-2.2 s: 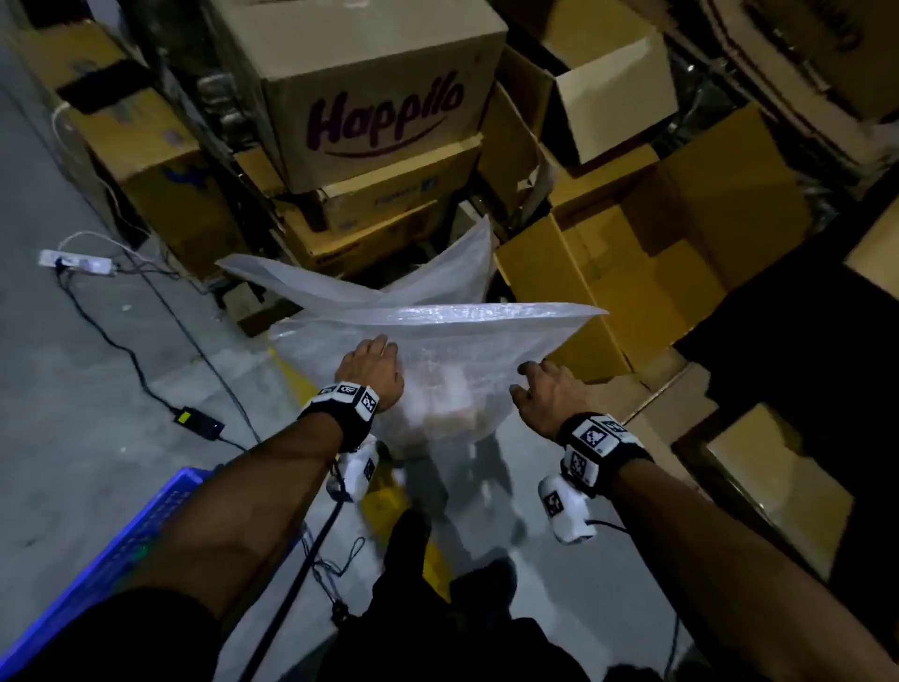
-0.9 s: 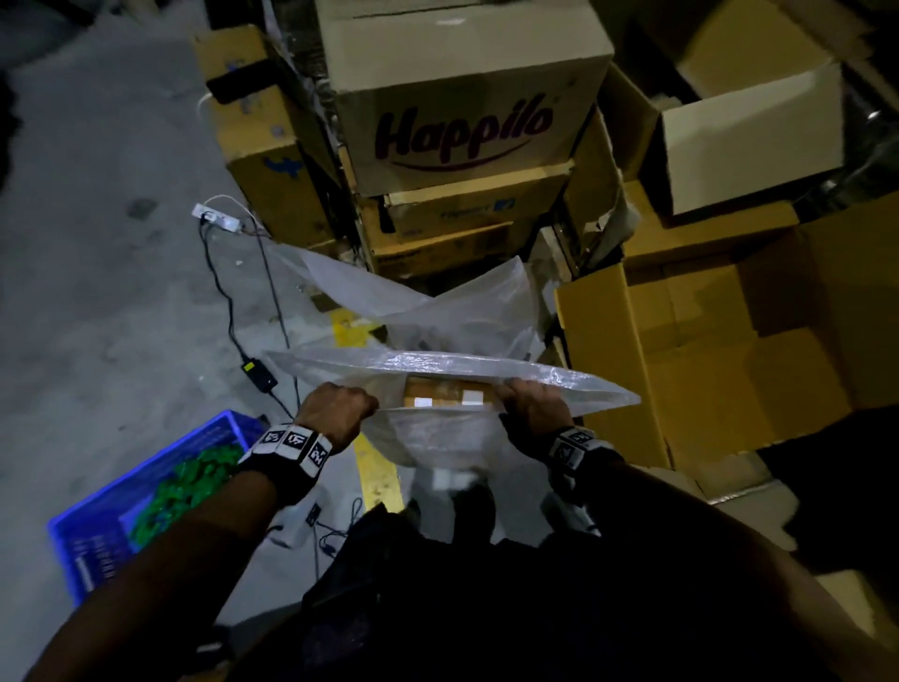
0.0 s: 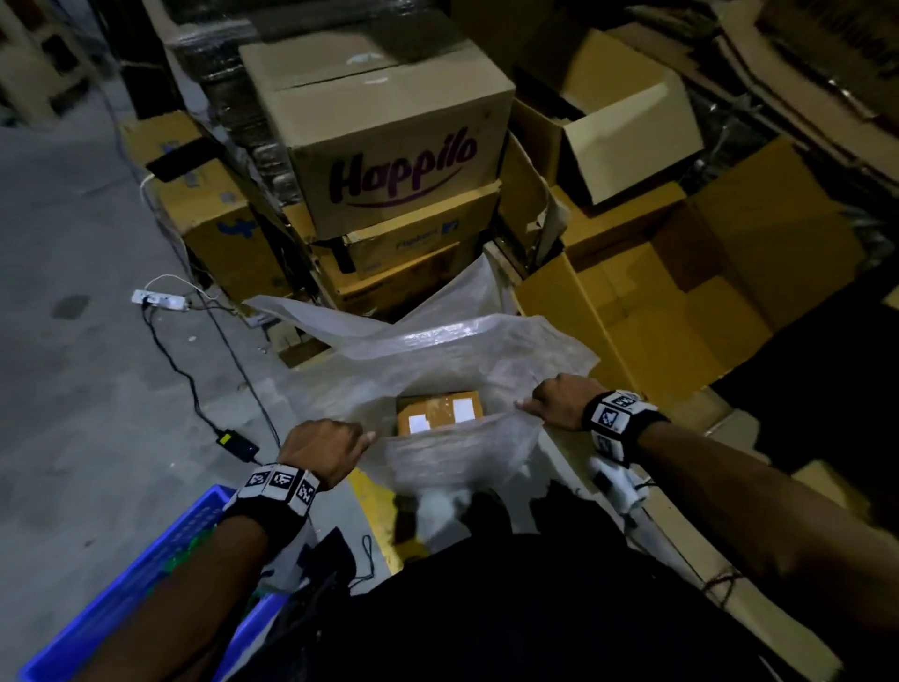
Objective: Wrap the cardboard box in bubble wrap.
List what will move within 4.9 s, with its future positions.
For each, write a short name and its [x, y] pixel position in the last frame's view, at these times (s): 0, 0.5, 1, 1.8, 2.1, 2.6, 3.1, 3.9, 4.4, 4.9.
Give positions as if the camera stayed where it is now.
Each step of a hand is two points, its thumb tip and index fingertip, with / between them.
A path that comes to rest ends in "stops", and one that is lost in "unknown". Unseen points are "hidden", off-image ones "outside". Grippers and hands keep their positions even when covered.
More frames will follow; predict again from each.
translucent white woven plastic sack: [438, 387] [441, 423] [454, 405] [462, 419] [465, 421] [459, 414] [452, 424] [458, 432] [471, 435] [484, 426]
left hand: [369, 434]/[353, 446] [318, 417]/[309, 372] [333, 374]/[329, 353] [345, 353]/[343, 370] [355, 350]/[350, 365] [336, 360]/[330, 365] [281, 400]/[277, 397] [283, 404]/[283, 403] [317, 413]/[315, 394] [439, 408]/[445, 395]
right hand: [519, 401]/[549, 415] [569, 374]/[557, 331] [561, 337]/[566, 330] [567, 320]/[565, 327] [569, 322]/[565, 333] [549, 340]/[559, 349] [564, 372]/[575, 360] [638, 379]/[635, 383] [659, 401]/[648, 400] [656, 394]/[643, 390]

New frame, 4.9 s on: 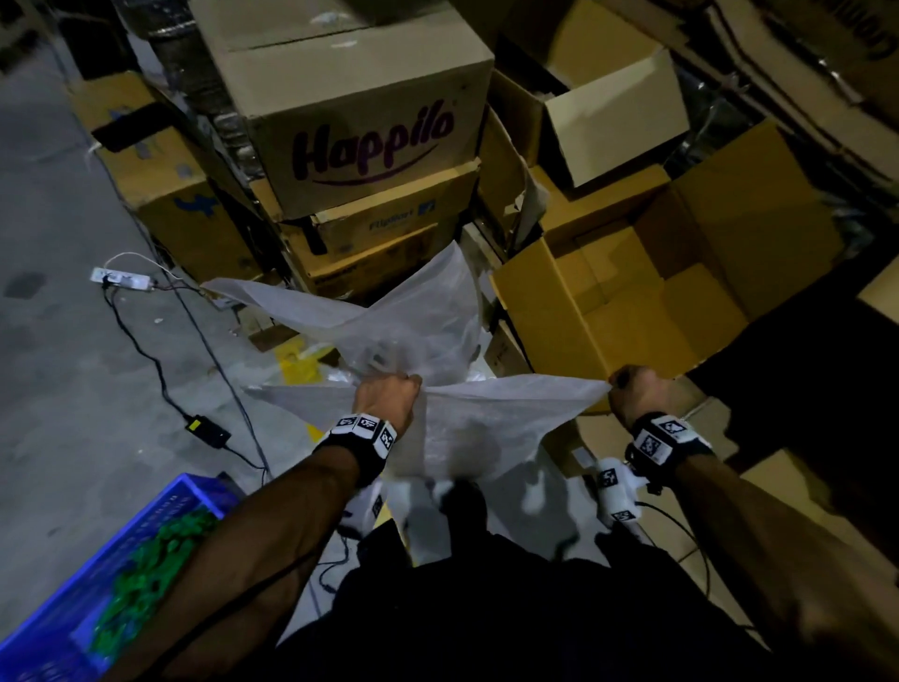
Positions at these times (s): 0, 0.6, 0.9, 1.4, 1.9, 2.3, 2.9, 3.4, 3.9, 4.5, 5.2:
translucent white woven plastic sack: [449, 422] [461, 419] [479, 431] [523, 503] [608, 669] outside outside outside outside outside outside
small brown cardboard box with white labels: [452, 447] [478, 476] [490, 490] [507, 509] [542, 627] [543, 680] [544, 663] [516, 643] stops
left hand: [401, 403]/[409, 389] [402, 390]/[412, 381] [418, 398]/[429, 392] [467, 440]/[487, 429] [598, 556]/[600, 571] [610, 654]/[632, 655] [651, 609]/[665, 595] [647, 644]/[655, 631] outside [490, 602]/[508, 594] [450, 657]/[452, 616]
right hand: [625, 390]/[613, 385] [521, 408]/[521, 411] [540, 403]/[532, 402] [612, 512]/[601, 494] outside outside outside outside outside outside outside

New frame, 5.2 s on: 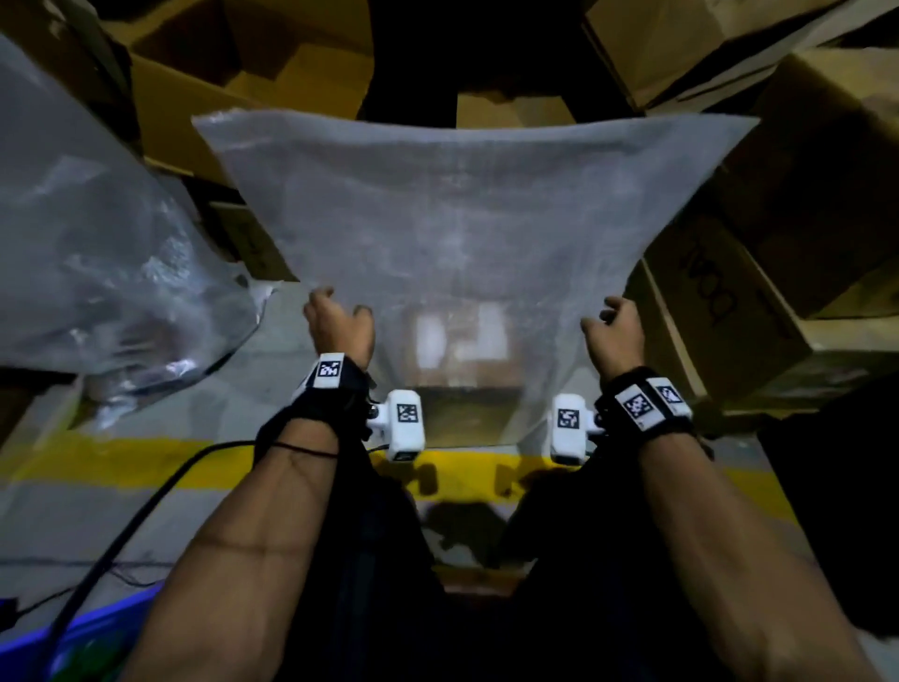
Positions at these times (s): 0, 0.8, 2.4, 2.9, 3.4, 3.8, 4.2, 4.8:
translucent white woven plastic sack: [464, 260] [453, 238] hidden hidden [464, 323] [466, 343] [465, 321] [452, 292]
small brown cardboard box with white labels: [462, 366] [462, 366] hidden hidden [465, 408] [466, 407] [466, 382] [451, 342]
left hand: [355, 305]/[327, 285] [325, 306]/[328, 298] unknown

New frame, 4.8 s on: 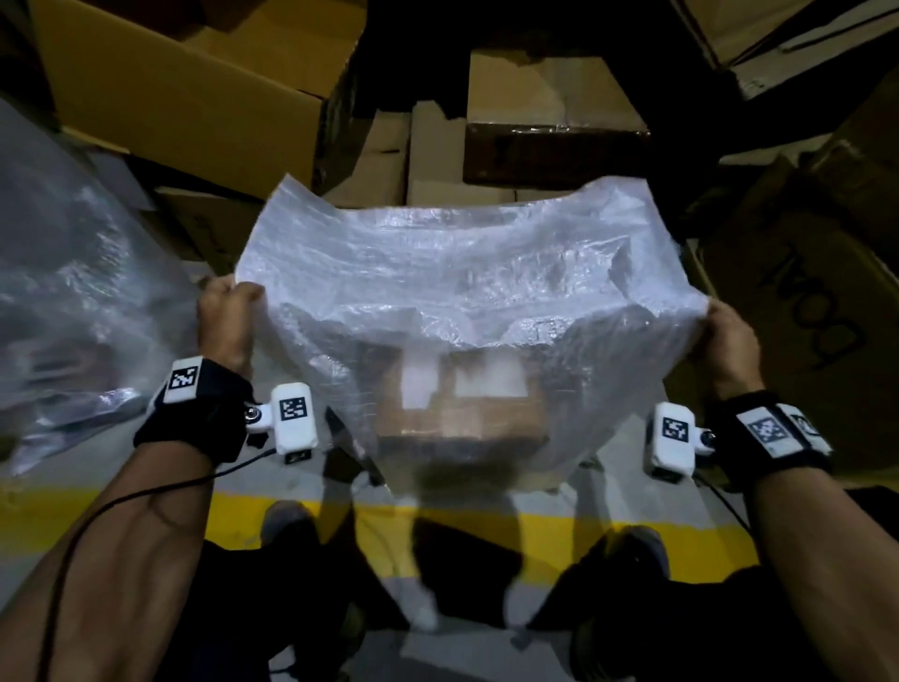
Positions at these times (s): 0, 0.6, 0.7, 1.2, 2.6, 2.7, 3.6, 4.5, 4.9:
translucent white woven plastic sack: [464, 326] [462, 325] [462, 327] [466, 372] [470, 385] [468, 380] [523, 333] [504, 237] [502, 251]
small brown cardboard box with white labels: [462, 411] [462, 411] [462, 411] [462, 411] [462, 411] [462, 411] [455, 457] [470, 428] [470, 428]
left hand: [261, 279]/[259, 288] [265, 331]/[264, 331] [258, 338]/[257, 343] [267, 344]/[266, 343] [243, 319]/[247, 321] [231, 311]/[238, 305] [285, 291]/[250, 268] [221, 187]/[234, 212] [200, 154]/[210, 141]
right hand: [698, 308]/[676, 304] [654, 345]/[648, 344] [671, 348]/[664, 352] [673, 366]/[671, 366] [714, 360]/[740, 327] [726, 369]/[731, 337] [752, 304]/[752, 326] [830, 231]/[841, 203] [856, 189]/[865, 165]

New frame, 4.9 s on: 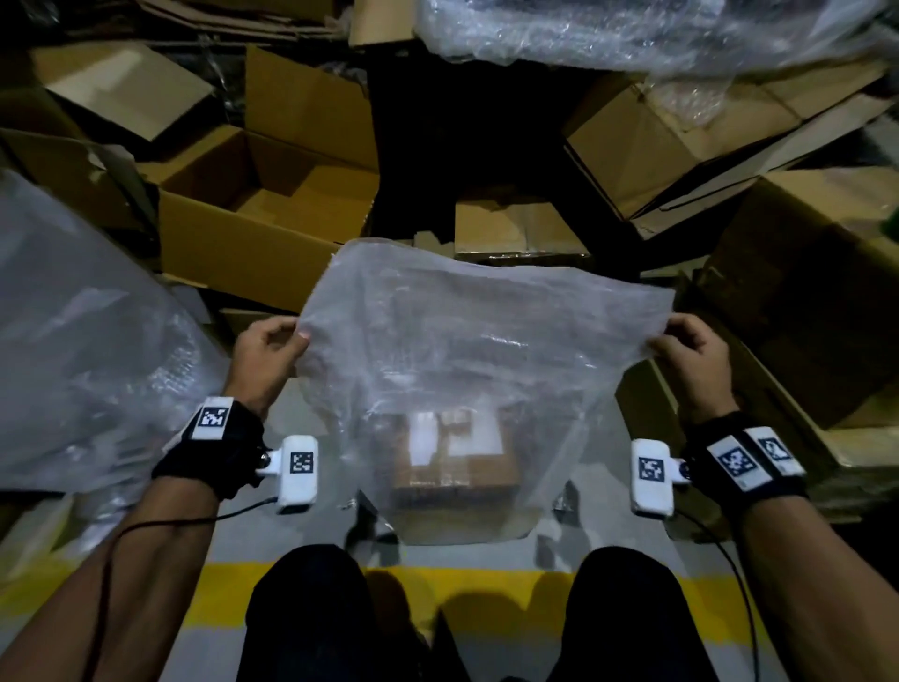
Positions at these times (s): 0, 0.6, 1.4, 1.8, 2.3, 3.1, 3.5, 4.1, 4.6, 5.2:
translucent white woven plastic sack: [466, 373] [462, 380] [467, 406] [465, 371] [462, 389] [463, 397] [462, 402] [461, 401] [459, 405] [460, 411]
left hand: [306, 329]/[313, 324] [247, 278]/[262, 294] [230, 278]/[242, 284] [230, 246]/[233, 248] [235, 278]/[212, 254] [240, 304]/[242, 294] [236, 301]/[236, 296] [235, 299]/[232, 302] [234, 315]/[242, 295] [255, 348]/[259, 324]
right hand: [648, 333]/[646, 324] [703, 278]/[689, 282] [724, 276]/[709, 285] [733, 230]/[718, 242] [709, 287]/[722, 277] [708, 319]/[706, 296] [712, 317]/[705, 309] [703, 320]/[699, 329] [703, 325]/[717, 306] [694, 358]/[690, 332]

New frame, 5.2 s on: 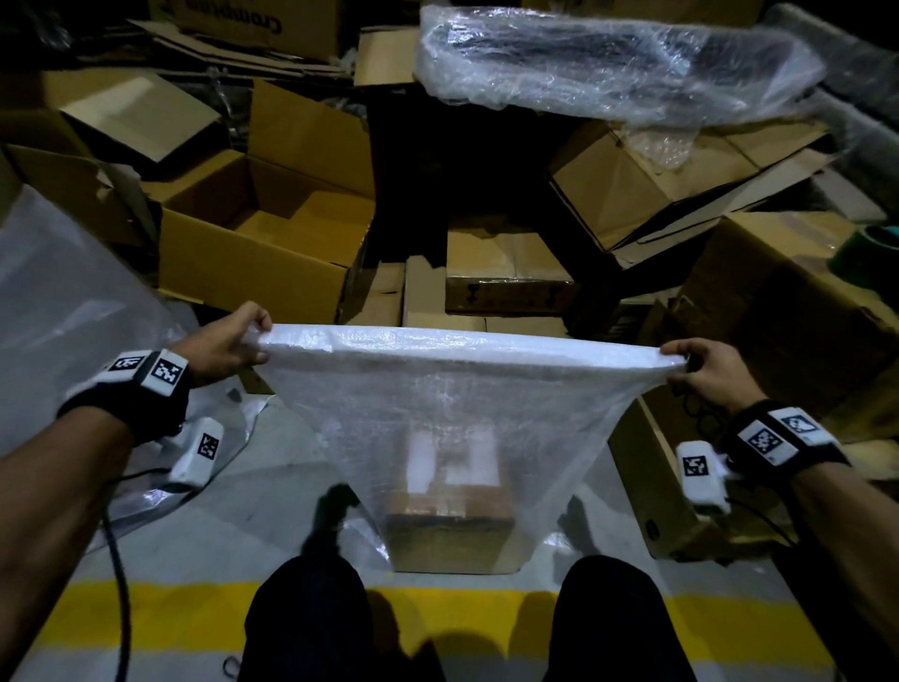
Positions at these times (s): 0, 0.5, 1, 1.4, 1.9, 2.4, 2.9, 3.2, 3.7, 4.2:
translucent white woven plastic sack: [455, 422] [453, 426] [456, 427] [453, 429] [455, 437] [453, 440] [451, 440] [451, 444] stops
left hand: [262, 359]/[267, 336] [260, 342]/[263, 348] [252, 340]/[255, 348] [260, 348]/[253, 362] [272, 359]/[266, 361] [259, 378]/[265, 370] [256, 369]/[259, 375] [258, 369]/[254, 385] [264, 371]/[256, 380] [282, 405]/[275, 380]
right hand: [669, 376]/[666, 353] [668, 365]/[662, 357] [672, 364]/[665, 361] [668, 372]/[666, 372] [665, 382]/[657, 379] [655, 400]/[654, 385] [657, 389]/[652, 391] [653, 393]/[651, 392] [654, 396]/[666, 388] [639, 415]/[641, 390]

